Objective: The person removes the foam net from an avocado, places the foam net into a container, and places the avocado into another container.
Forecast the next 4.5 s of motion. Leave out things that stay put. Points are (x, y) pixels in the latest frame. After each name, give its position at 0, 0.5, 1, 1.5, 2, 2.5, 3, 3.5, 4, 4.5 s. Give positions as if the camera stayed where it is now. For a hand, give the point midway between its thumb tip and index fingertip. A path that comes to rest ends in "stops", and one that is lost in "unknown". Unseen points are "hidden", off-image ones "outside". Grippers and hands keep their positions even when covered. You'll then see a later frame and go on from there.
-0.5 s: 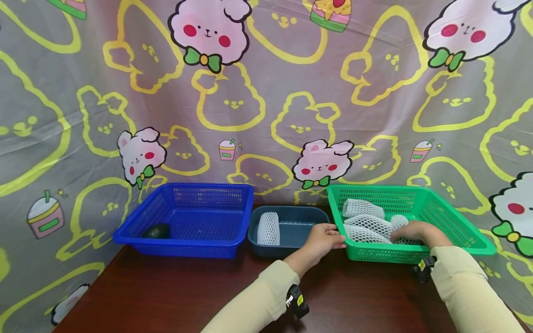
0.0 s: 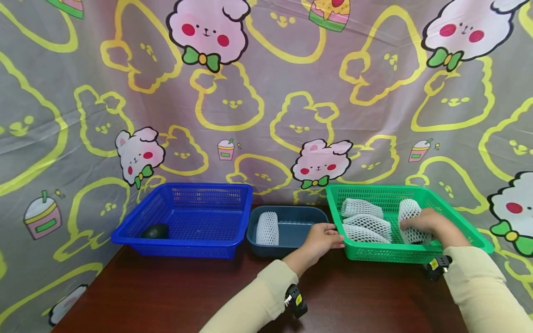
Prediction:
dark green avocado: (405, 222) (408, 212) (390, 204) (370, 207) (350, 220) (330, 238) (312, 258) (299, 269) (291, 277) (291, 278)
white foam net: (403, 219) (407, 210) (389, 201) (368, 205) (348, 219) (327, 236) (309, 256) (297, 268) (289, 277) (288, 278)
left hand: (341, 233) (341, 233) (335, 233) (321, 236) (304, 242) (296, 253) (282, 262) (270, 264) (265, 269) (268, 273)

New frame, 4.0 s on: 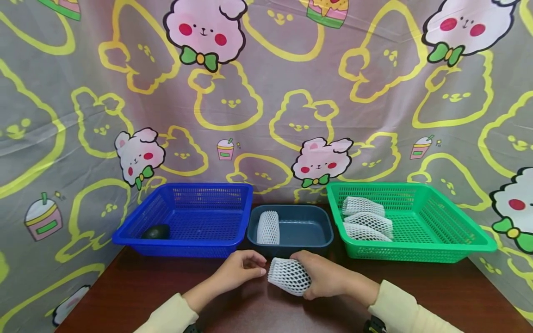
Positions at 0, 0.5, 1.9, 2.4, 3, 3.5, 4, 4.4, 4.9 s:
dark green avocado: (291, 277) (291, 277) (293, 277) (294, 276) (293, 275) (290, 275) (285, 276) (280, 276) (270, 273)
left hand: (265, 268) (269, 272) (276, 274) (281, 275) (277, 279) (276, 278) (273, 279) (275, 280) (269, 274)

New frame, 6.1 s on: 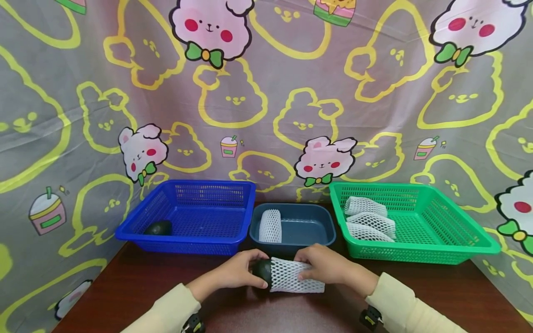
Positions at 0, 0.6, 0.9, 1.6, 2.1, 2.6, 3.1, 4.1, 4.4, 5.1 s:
dark green avocado: (266, 271) (265, 271) (263, 268) (260, 269) (261, 269) (261, 269) (260, 268) (259, 268) (259, 268) (256, 261)
white foam net: (295, 276) (306, 272) (312, 264) (302, 232) (294, 214) (291, 221) (290, 225) stops
left hand: (267, 273) (263, 271) (260, 269) (257, 269) (257, 269) (258, 270) (257, 269) (256, 269) (256, 267) (252, 261)
right hand: (295, 275) (308, 269) (314, 260) (310, 231) (300, 217) (297, 226) (299, 230) (294, 232) (296, 229) (289, 218)

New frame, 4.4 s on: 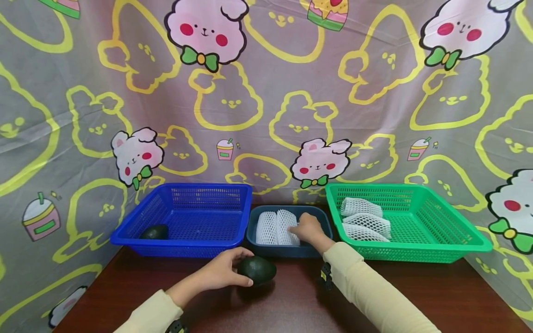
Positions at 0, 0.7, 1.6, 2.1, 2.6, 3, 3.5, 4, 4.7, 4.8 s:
dark green avocado: (257, 270) (253, 264) (231, 230) (212, 216) (192, 209) (183, 210) (182, 213) (184, 219) stops
left hand: (253, 270) (249, 264) (226, 231) (207, 217) (189, 210) (180, 210) (179, 216) (180, 221) stops
right hand: (293, 231) (286, 220) (256, 232) (243, 237) (239, 236) stops

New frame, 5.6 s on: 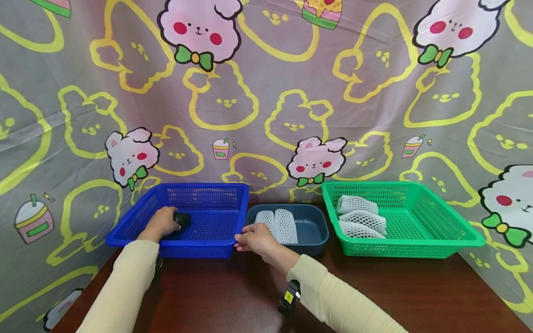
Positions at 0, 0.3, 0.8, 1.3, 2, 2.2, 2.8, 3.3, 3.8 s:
left hand: (176, 219) (177, 220) (178, 218) (189, 210) (232, 208) (246, 210) (293, 225) (321, 233) (336, 233)
right hand: (235, 235) (235, 236) (239, 234) (252, 227) (297, 211) (307, 210) (342, 203) (360, 209) (364, 222)

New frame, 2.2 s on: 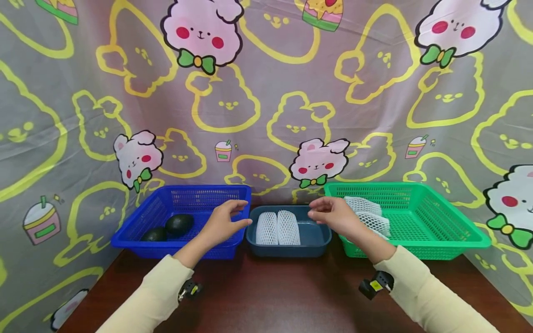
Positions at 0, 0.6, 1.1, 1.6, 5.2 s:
avocado in white foam net: (373, 235) (373, 235) (373, 235) (373, 235) (359, 228)
left hand: (249, 212) (295, 226) (323, 235) (338, 234) (343, 234)
right hand: (309, 211) (344, 204) (362, 210) (367, 223) (360, 228)

